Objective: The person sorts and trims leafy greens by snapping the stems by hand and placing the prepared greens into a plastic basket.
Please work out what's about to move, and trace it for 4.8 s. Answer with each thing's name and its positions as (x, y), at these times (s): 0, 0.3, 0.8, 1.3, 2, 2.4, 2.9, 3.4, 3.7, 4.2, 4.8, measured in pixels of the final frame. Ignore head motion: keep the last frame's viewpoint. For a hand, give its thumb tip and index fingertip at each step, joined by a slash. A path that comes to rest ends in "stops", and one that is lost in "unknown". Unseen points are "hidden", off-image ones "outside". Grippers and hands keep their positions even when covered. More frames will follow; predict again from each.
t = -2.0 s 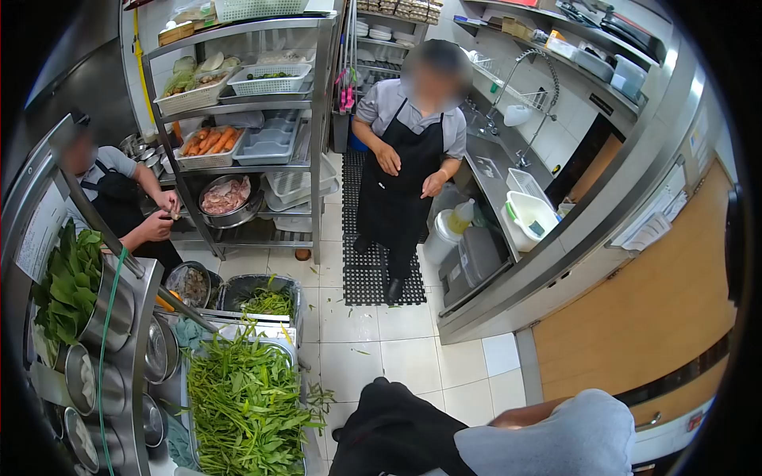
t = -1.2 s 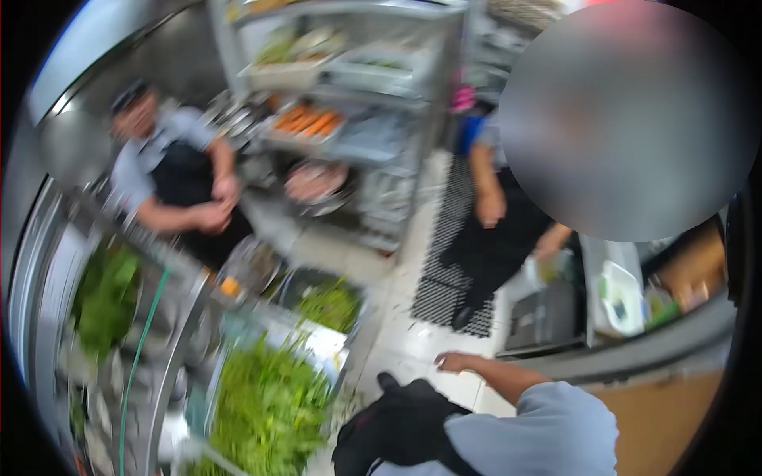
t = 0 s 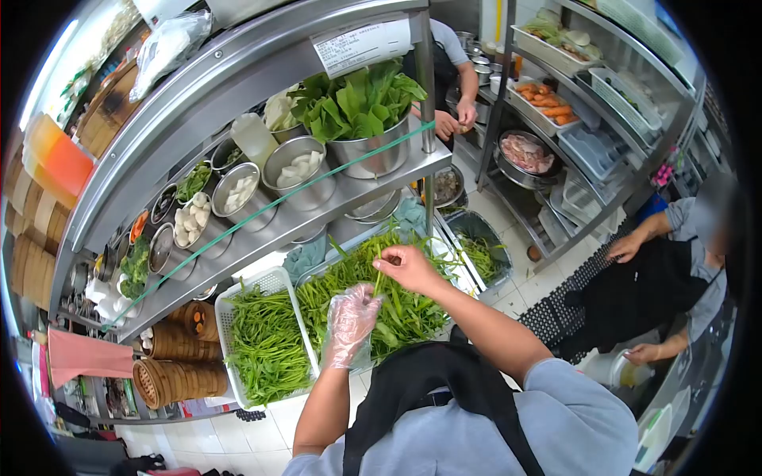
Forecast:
leafy green stalk: (381, 283) (380, 275) (380, 278) (382, 270) (383, 281) (390, 279) (397, 286) (395, 266) (404, 260) (416, 270) (418, 263)
left hand: (379, 301)/(368, 292) (329, 306)/(329, 294) (360, 282)/(357, 272) (376, 299)/(373, 304) (373, 301)/(374, 307) (369, 305)/(371, 309) (397, 285)/(397, 292) (378, 239)/(383, 238) (393, 238)/(397, 236) (413, 256)/(413, 260) (412, 246)/(414, 246)
right hand: (378, 262)/(381, 260) (390, 241)/(391, 249) (387, 255)/(380, 255) (386, 276)/(378, 269) (385, 282)/(374, 277) (413, 254)/(402, 249) (396, 272)/(389, 271) (436, 247)/(431, 254) (404, 280)/(417, 279) (408, 282)/(415, 279) (424, 274)/(419, 273)

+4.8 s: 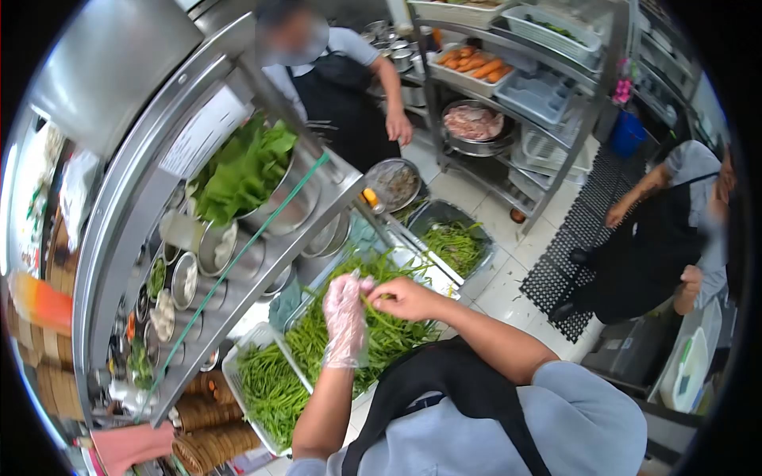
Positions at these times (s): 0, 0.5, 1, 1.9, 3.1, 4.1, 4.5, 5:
leafy green stalk: hidden hidden hidden hidden hidden (334, 328) (322, 344) (334, 338)
left hand: (352, 281)/(356, 279) (362, 284)/(361, 282) (350, 304)/(342, 308) (317, 329)/(315, 323) (316, 317)/(316, 307) (305, 337)/(317, 329) (312, 351)/(316, 354) (329, 348)/(328, 353)
right hand: (374, 304)/(370, 303) (382, 306)/(386, 304) (430, 239)/(431, 215) (336, 300)/(331, 298) (415, 241)/(422, 227) (341, 340)/(340, 341) (334, 347)/(336, 334) (340, 331)/(339, 332)

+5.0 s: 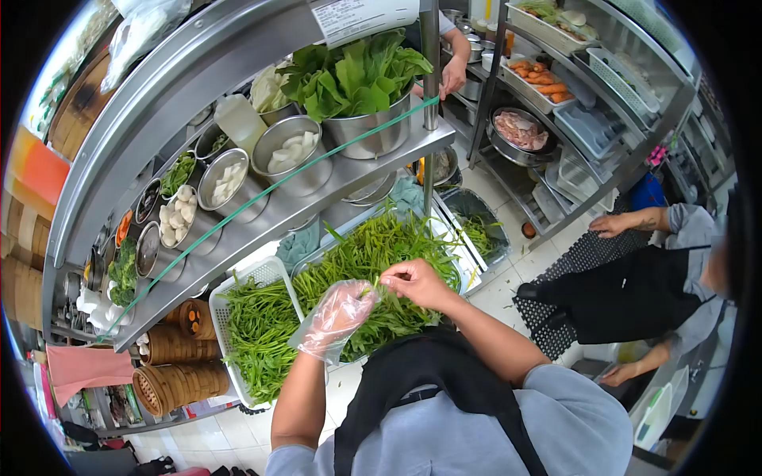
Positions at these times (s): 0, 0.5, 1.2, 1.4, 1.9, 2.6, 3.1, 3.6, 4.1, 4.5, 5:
leafy green stalk: hidden hidden (380, 255) (381, 255) (385, 237) (406, 240) (388, 224) (405, 241) (386, 270) (313, 297) (281, 330)
left hand: (372, 294)/(366, 300) (366, 254)/(369, 261) (324, 291)/(329, 296) (304, 280)/(312, 285) (365, 257)/(365, 251) (396, 260)/(389, 267) (377, 251)/(378, 257) (394, 249)/(393, 246) (383, 270)/(382, 277) (305, 254)/(307, 262) (262, 281)/(270, 287)
right hand: (384, 280)/(380, 281) (457, 213)/(461, 204) (385, 222)/(381, 219) (390, 213)/(386, 212) (411, 195)/(404, 189) (428, 223)/(420, 236) (436, 217)/(418, 205) (427, 231)/(416, 231) (399, 276)/(392, 269) (455, 223)/(456, 216) (483, 337)/(493, 334)

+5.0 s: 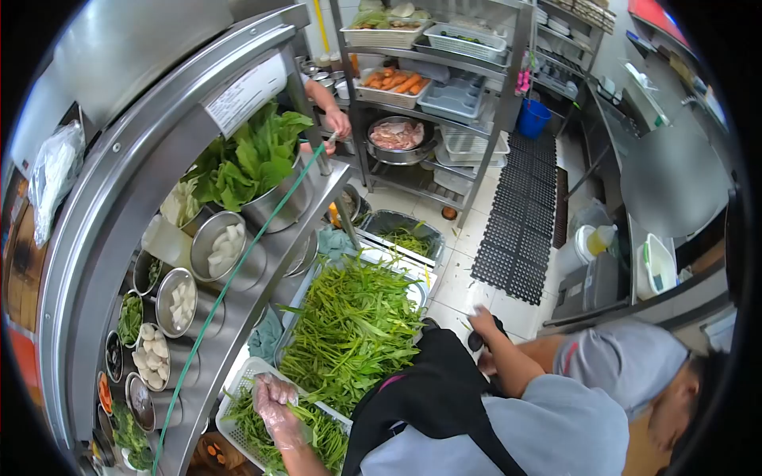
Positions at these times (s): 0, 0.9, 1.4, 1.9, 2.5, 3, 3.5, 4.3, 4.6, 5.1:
leafy green stalk: hidden hidden hidden (311, 323) (329, 290) (347, 257) (361, 253) (393, 271) (393, 283) hidden
left hand: (257, 380)/(267, 381) (335, 311)/(330, 317) (326, 362)/(325, 369) (326, 338)/(322, 343) (359, 341)/(342, 344) (350, 270)/(335, 269) (371, 272)/(366, 282) (398, 278)/(388, 281) (400, 282)/(398, 287) (355, 353)/(346, 354)
right hand: (467, 317)/(474, 309) (452, 254)/(453, 258) (376, 232)/(380, 239) (328, 305)/(320, 304) (328, 244)/(321, 249) (348, 234)/(347, 236) (363, 217)/(355, 215) (395, 255)/(389, 257) (399, 279)/(393, 277) (387, 219)/(380, 213)

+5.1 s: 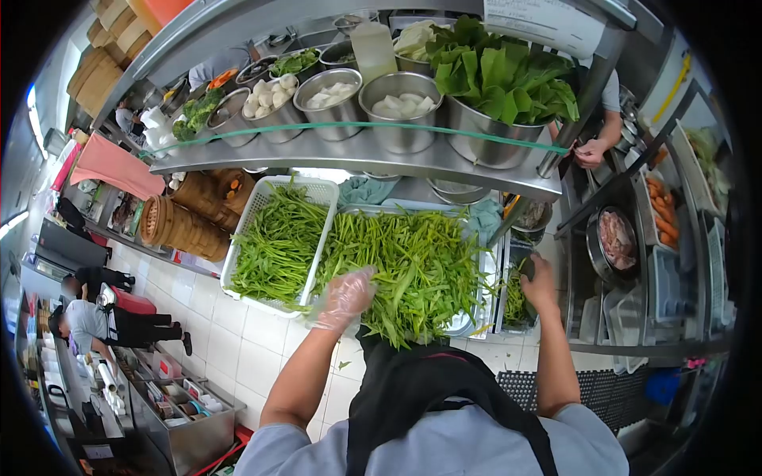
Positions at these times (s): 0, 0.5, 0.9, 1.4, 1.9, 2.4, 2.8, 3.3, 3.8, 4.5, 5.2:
leafy green stalk: hidden (433, 267) (506, 254) hidden hidden hidden hidden hidden hidden hidden hidden
leafy green stalk: hidden hidden hidden hidden hidden hidden hidden (447, 234) (444, 236) (465, 262) hidden
left hand: (374, 281)/(370, 273) (419, 276)/(420, 263) (362, 266)/(358, 249) (382, 265)/(366, 259) (407, 275)/(385, 262) (406, 274)/(396, 271) (394, 266)/(386, 264) (364, 276)/(349, 255) (437, 267)/(425, 263) (449, 284)/(443, 288) (394, 215)/(396, 227)
right hand: (528, 266)/(531, 256) (444, 267)/(439, 259) (536, 256)/(526, 254) (510, 275)/(515, 264) (416, 250)/(419, 248) (424, 254)/(420, 254) (420, 248)/(427, 232) (464, 214)/(457, 208) (444, 250)/(437, 239) (487, 234)/(485, 238) (541, 255)/(543, 251)

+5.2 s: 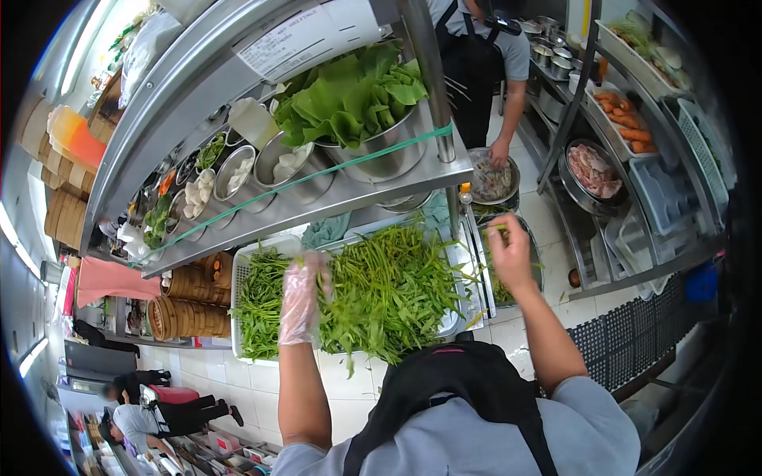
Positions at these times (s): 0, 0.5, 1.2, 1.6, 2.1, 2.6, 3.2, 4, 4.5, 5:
leafy green stalk: hidden hidden hidden (356, 268) (385, 259) (388, 266) (393, 271) hidden hidden hidden
left hand: (322, 258)/(331, 266) (372, 288)/(364, 288) (327, 305)/(322, 309) (347, 288)/(346, 290) (379, 287)/(376, 289) (378, 293)/(370, 294) (396, 280)/(394, 279) (373, 281)/(361, 277) (355, 291)/(341, 288) (346, 296)/(331, 294)
right hand: (486, 234)/(489, 230) (421, 256)/(422, 247) (379, 267)/(385, 258) (356, 262)/(351, 262) (384, 254)/(374, 252) (414, 246)/(413, 255) (402, 268)/(402, 272) (484, 243)/(490, 226) (377, 291)/(374, 284) (364, 276)/(363, 276)

